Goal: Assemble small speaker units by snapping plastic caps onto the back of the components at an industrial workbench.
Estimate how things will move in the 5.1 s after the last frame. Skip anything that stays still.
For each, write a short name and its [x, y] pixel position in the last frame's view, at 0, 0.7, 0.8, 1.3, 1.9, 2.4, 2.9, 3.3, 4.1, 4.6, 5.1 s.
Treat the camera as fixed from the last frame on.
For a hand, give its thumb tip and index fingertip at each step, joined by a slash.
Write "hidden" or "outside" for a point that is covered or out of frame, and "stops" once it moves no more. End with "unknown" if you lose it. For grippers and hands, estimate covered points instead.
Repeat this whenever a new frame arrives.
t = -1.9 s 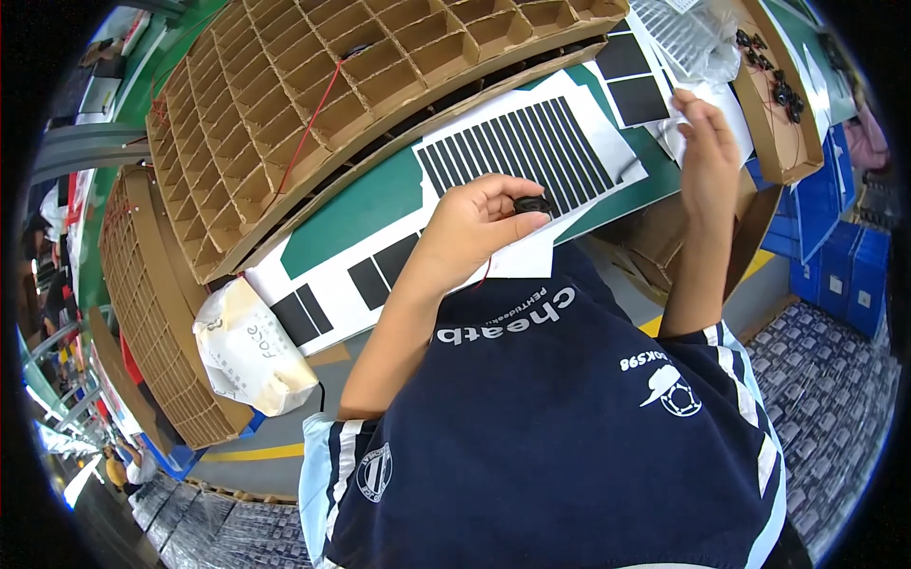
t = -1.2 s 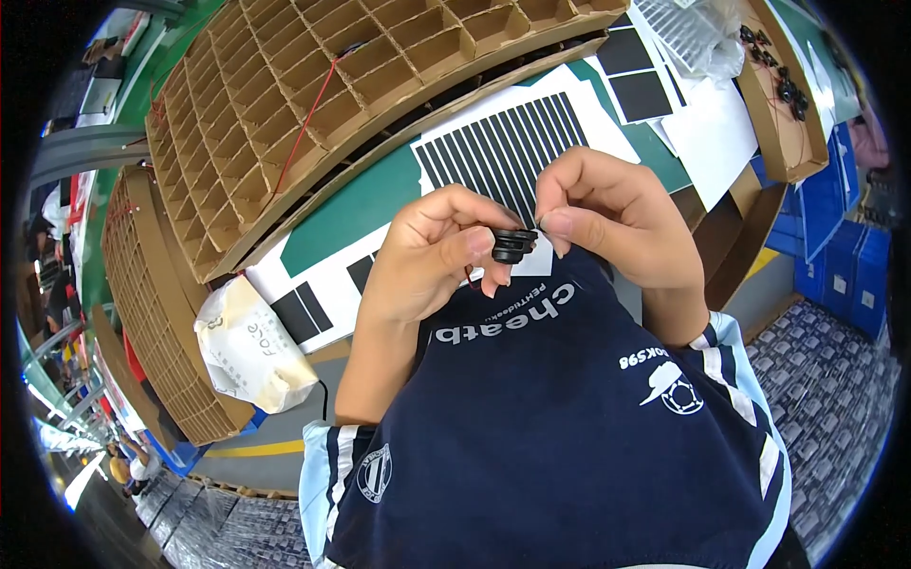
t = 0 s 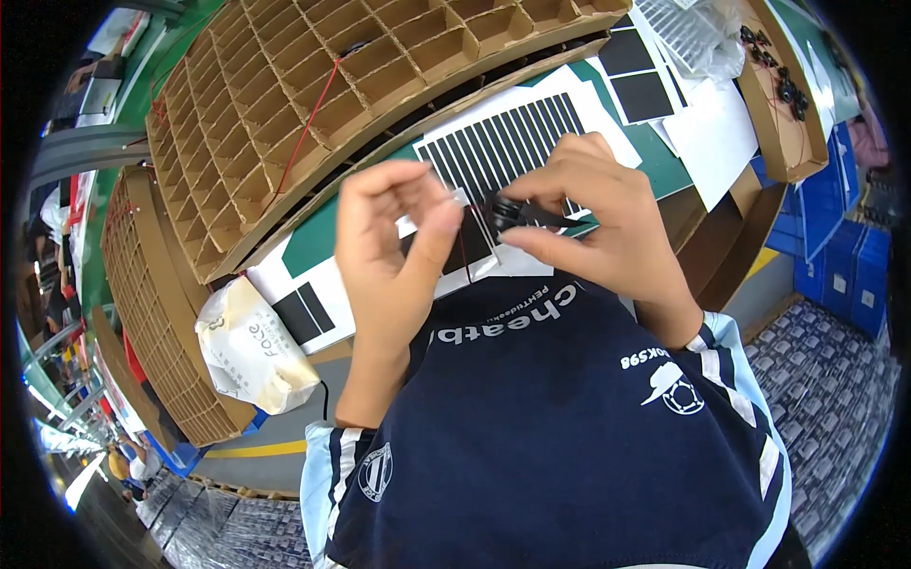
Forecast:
round black speaker with red wire: [507, 213] [459, 199] [457, 197] [472, 212] [460, 201] [469, 213] [472, 210] [469, 199] [480, 217] [522, 225] [518, 213]
black adhesive foam strip: [549, 218] [485, 215] [486, 214] [475, 209] [471, 216] [470, 206] [478, 210] hidden hidden hidden hidden
left hand: [457, 209]/[418, 159] [448, 197]/[434, 185] [448, 192]/[433, 185] [422, 182]/[465, 193] [428, 178]/[446, 181] [424, 187]/[461, 197] [445, 202]/[470, 189] [469, 199]/[461, 168] [461, 244]/[467, 184] [533, 267]/[497, 199] [525, 263]/[493, 189]
right hand: [516, 241]/[516, 201] [518, 226]/[536, 208] [518, 229]/[541, 216] [504, 216]/[522, 205] [486, 219]/[510, 210] [497, 209]/[512, 209] [501, 207]/[520, 206] [503, 206]/[517, 207] [518, 202]/[515, 202] [517, 143]/[468, 186] [522, 137]/[454, 175]

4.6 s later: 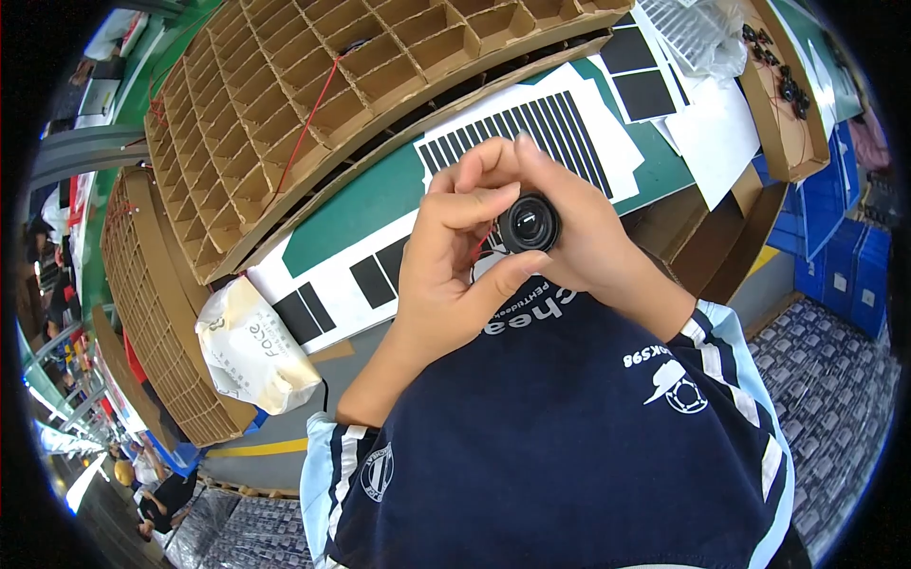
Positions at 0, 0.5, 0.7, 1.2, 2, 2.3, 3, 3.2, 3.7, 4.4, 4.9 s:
round black speaker with red wire: [528, 223] [524, 211] [522, 211] [518, 208] [508, 220] [503, 213] [480, 219] [357, 266] [358, 236] [365, 241] [428, 197]
left hand: [538, 266]/[502, 197] [531, 262]/[498, 187] [529, 256]/[495, 186] [532, 246]/[457, 143] [495, 193]/[508, 187] [533, 223]/[504, 178] [516, 237]/[489, 198] [353, 255]/[363, 242] [333, 219]/[383, 225] [347, 229]/[351, 203] [425, 201]/[398, 179]
right hand: [523, 140]/[473, 183] [528, 134]/[458, 172] [529, 136]/[459, 172] [536, 139]/[462, 194] [518, 152]/[461, 203] [509, 152]/[464, 201] [501, 160]/[472, 200] [463, 213]/[446, 194] [429, 238]/[424, 226] [428, 237]/[430, 226] [606, 146]/[554, 56]

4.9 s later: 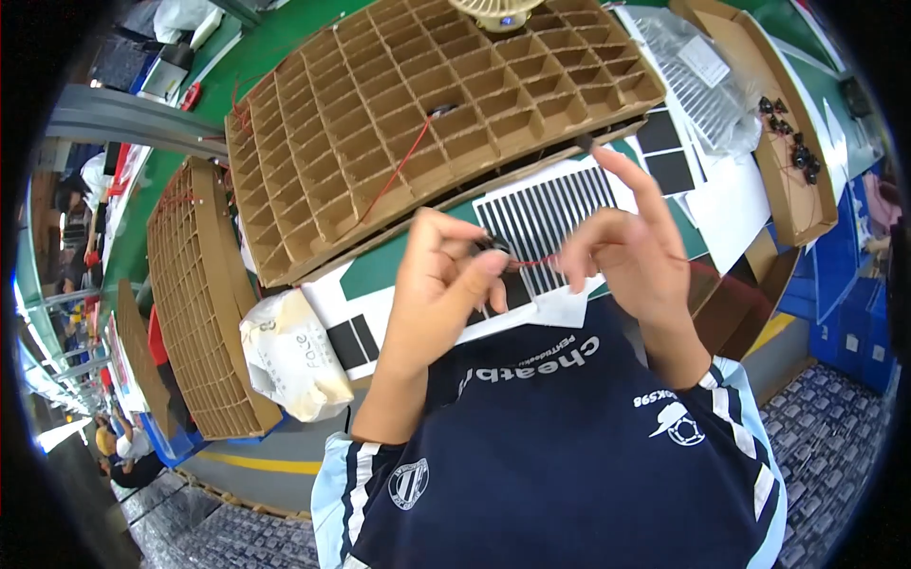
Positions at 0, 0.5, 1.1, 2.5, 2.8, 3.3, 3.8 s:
round black speaker with red wire: [492, 249] [796, 136] hidden hidden hidden hidden hidden
round black speaker with red wire: [441, 110] [441, 110] [441, 100] [516, 237] [518, 239] [525, 256] hidden
small black square pad: [585, 142] [847, 150] [751, 157] [531, 247] [524, 245] [527, 257] hidden
left hand: [488, 252]/[467, 231] [431, 126]/[409, 129] [424, 107]/[409, 114] [488, 206]/[527, 213] [489, 208]/[531, 219] [504, 221]/[528, 231] [555, 233]/[563, 236]
right hand: [627, 223]/[596, 149] [819, 146]/[836, 148] [748, 174]/[760, 162] [548, 252]/[547, 244] [544, 244]/[542, 242] [541, 259]/[555, 219] [610, 183]/[606, 166]

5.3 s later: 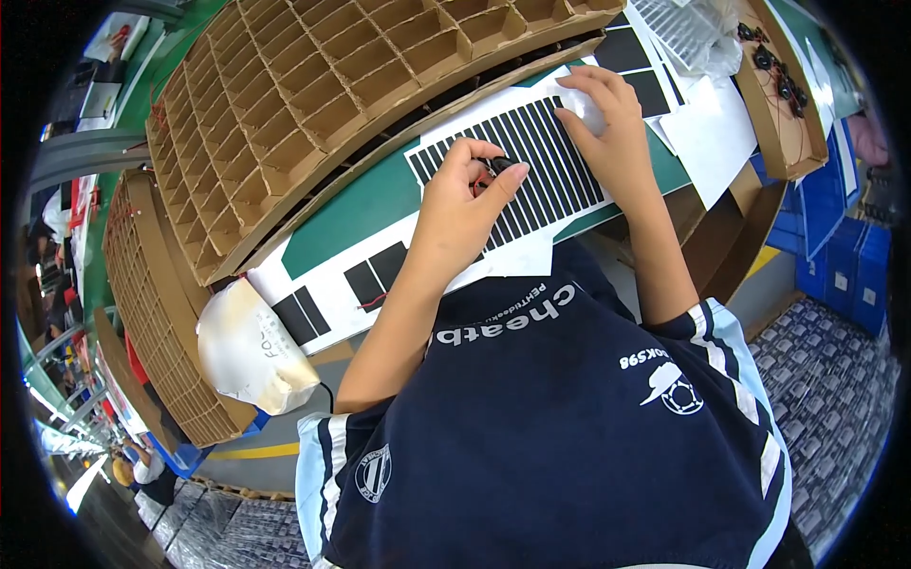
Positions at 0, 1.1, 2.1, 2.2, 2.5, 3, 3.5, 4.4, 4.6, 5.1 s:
round black speaker with red wire: [498, 169] [485, 193] [506, 206] [504, 203] [492, 177] [472, 187] [491, 200] [484, 200] [478, 196] [491, 208]
black adhesive foam strip: [579, 148] [544, 180] [533, 196] [530, 191] [516, 174] [513, 196] [498, 203] [487, 202] [490, 203] [496, 207]
left hand: [522, 168]/[503, 162] [453, 157]/[497, 176] [474, 165]/[476, 153] [474, 165]/[472, 153] [492, 192]/[444, 148] [474, 174]/[462, 172] [464, 172]/[477, 182] [447, 166]/[473, 176] [482, 178]/[470, 180] [473, 174]/[479, 192]
right hand: [568, 111]/[568, 93] [558, 188]/[536, 147] [510, 245]/[498, 187] [509, 242]/[497, 185] [507, 202]/[502, 164] [512, 214]/[523, 193] [520, 205]/[534, 205] [513, 210]/[531, 211] [512, 211]/[533, 211] [516, 219]/[537, 214]

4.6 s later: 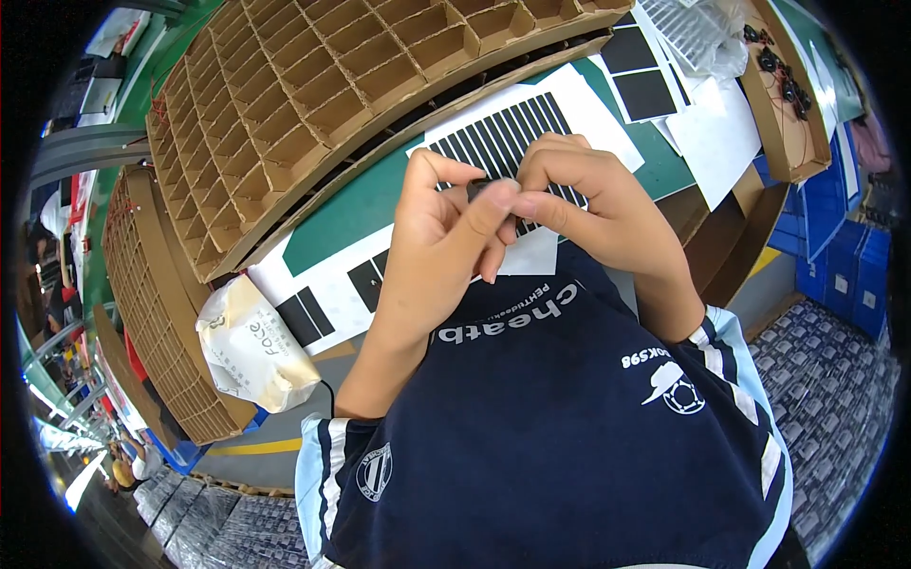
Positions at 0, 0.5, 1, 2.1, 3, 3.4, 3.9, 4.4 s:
round black speaker with red wire: [485, 193] [498, 206] [486, 189] [497, 206] [492, 206] [487, 186] [502, 209] [506, 225]
left hand: [489, 175]/[476, 177] [481, 171]/[486, 189] [497, 182]/[475, 181] [482, 171]/[478, 183] [457, 166]/[475, 185] [496, 181]/[484, 172] [463, 189]/[479, 191] [467, 226]/[487, 191]
right hand: [520, 209]/[541, 210] [524, 217]/[544, 212] [516, 206]/[542, 206] [517, 207]/[538, 208] [518, 201]/[541, 208] [519, 202]/[546, 205] [532, 209]/[546, 206] [537, 213]/[526, 193]

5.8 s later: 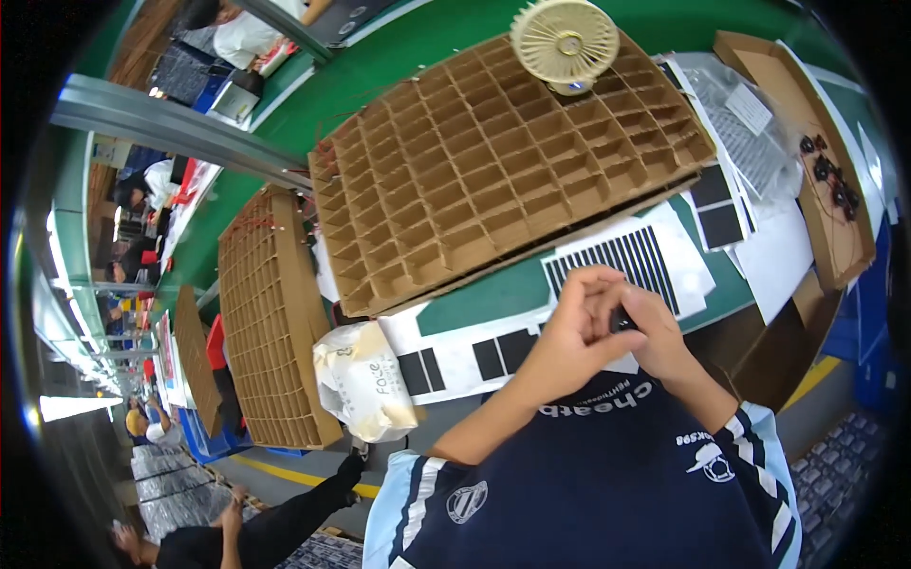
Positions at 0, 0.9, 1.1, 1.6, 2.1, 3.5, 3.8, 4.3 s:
round black speaker with red wire: [623, 320] [600, 323] [596, 312] [602, 316] [539, 329] [527, 316] [537, 317] [646, 315]
left hand: [631, 330]/[612, 273] [589, 265]/[604, 278] [592, 266]/[604, 275] [630, 323]/[623, 306] [564, 346]/[555, 319] [511, 291]/[538, 302] [514, 294]/[541, 301] [518, 307]/[518, 307]
right hand: [627, 290]/[598, 318] [605, 285]/[575, 316] [597, 286]/[570, 303] [610, 301]/[584, 307] [614, 274]/[597, 275] [579, 310]/[583, 305] [572, 308]/[572, 303] [729, 296]/[732, 238]

